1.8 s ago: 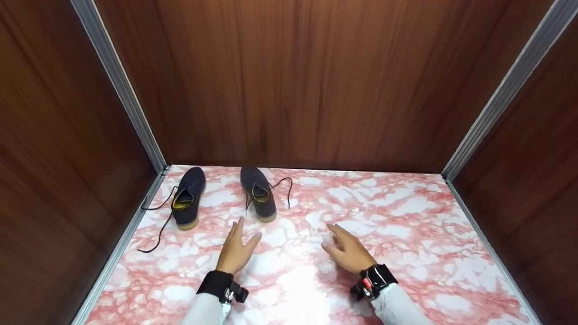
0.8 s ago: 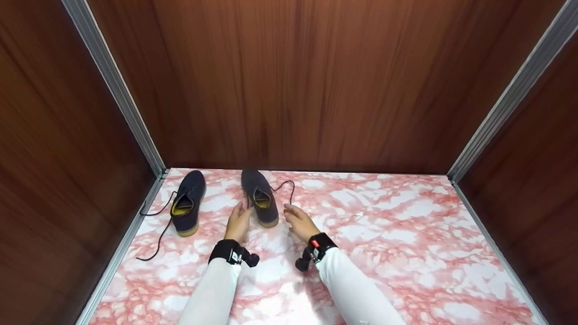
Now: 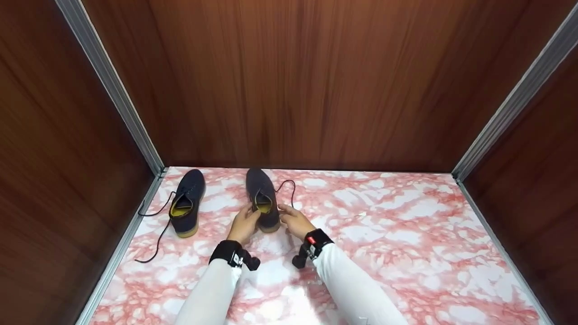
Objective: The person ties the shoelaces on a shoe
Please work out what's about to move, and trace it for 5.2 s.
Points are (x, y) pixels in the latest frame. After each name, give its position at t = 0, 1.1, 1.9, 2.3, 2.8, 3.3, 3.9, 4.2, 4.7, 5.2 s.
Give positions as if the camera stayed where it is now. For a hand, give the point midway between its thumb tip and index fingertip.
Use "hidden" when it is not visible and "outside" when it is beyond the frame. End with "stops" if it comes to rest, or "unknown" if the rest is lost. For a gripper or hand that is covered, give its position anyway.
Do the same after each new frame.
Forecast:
navy lace-up shoe with yellow lining: (263, 200) (305, 224) (312, 233) stops
left hand: (261, 203) (304, 230) (301, 240) (278, 228) (291, 237) (297, 228) (295, 212) (292, 205) (287, 200) (277, 199)
right hand: (284, 207) (326, 236) (337, 240) (339, 241) (352, 232) (353, 239) (353, 245) (353, 245) (360, 241) (375, 214)

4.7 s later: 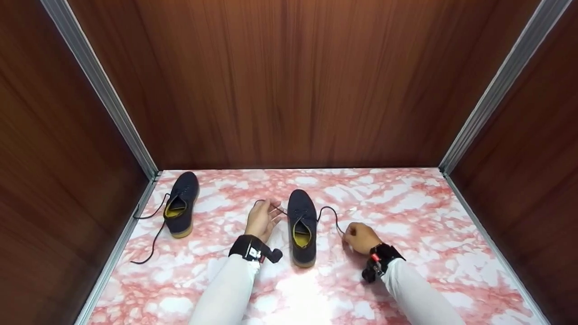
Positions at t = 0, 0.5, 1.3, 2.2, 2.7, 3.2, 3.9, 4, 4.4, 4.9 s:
left hand: (278, 197) (269, 196) (279, 190) (290, 188) (319, 185) (318, 203) (319, 198) (314, 200) (309, 198) (326, 201)
right hand: (351, 234) (364, 207) (365, 200) (348, 191) (349, 176) (353, 180) (354, 175) (354, 175) (352, 176) (328, 155)

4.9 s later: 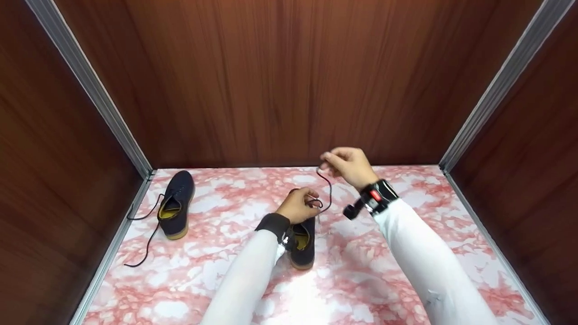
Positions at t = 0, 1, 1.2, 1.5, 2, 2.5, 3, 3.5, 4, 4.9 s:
left hand: (324, 201) (313, 194) (311, 193) (311, 193) (310, 194) (306, 193) (304, 199) stops
right hand: (327, 155) (335, 179) (332, 194) (323, 205) (317, 211) (328, 207) (339, 204) (339, 205) (334, 202) (319, 202)

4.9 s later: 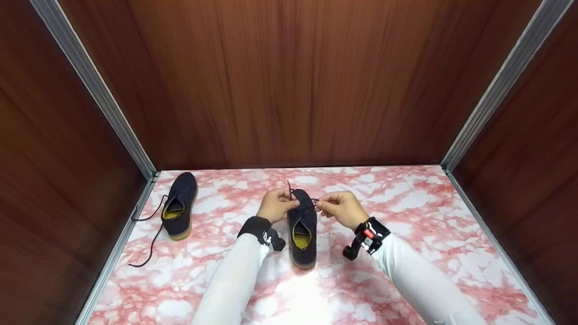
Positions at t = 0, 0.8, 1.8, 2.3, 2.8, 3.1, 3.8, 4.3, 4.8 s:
left hand: (301, 199) (298, 205) (297, 212) stops
right hand: (321, 201) (310, 221) (319, 210) (309, 217) (309, 211) (309, 212) (316, 211) (340, 194) (355, 186)

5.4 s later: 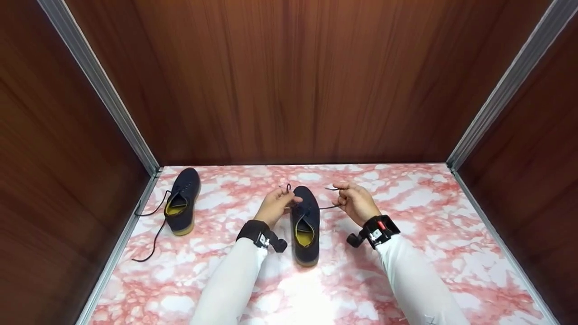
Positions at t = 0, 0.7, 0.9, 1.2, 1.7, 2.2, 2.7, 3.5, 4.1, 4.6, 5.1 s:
left hand: (299, 193) (294, 186) (291, 189) (290, 190) (281, 198) (280, 209) (281, 212) stops
right hand: (340, 185) (353, 178) (356, 178) (365, 182) (371, 191) (375, 201) (376, 206) (375, 208) (372, 208) stops

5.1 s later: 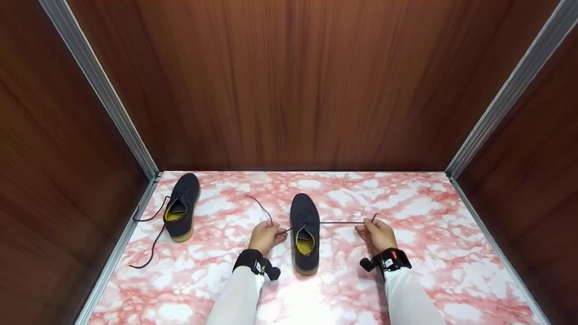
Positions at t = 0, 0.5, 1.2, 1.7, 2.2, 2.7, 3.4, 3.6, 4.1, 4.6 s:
left hand: (284, 223) (283, 222) (283, 222) (283, 215) (291, 217) (293, 220) (295, 221) (295, 221) (292, 218) (290, 218)
right hand: (368, 219) (370, 217) (365, 215) (362, 204) (346, 191) (329, 191) (302, 185) (312, 188) (319, 204) (304, 221)

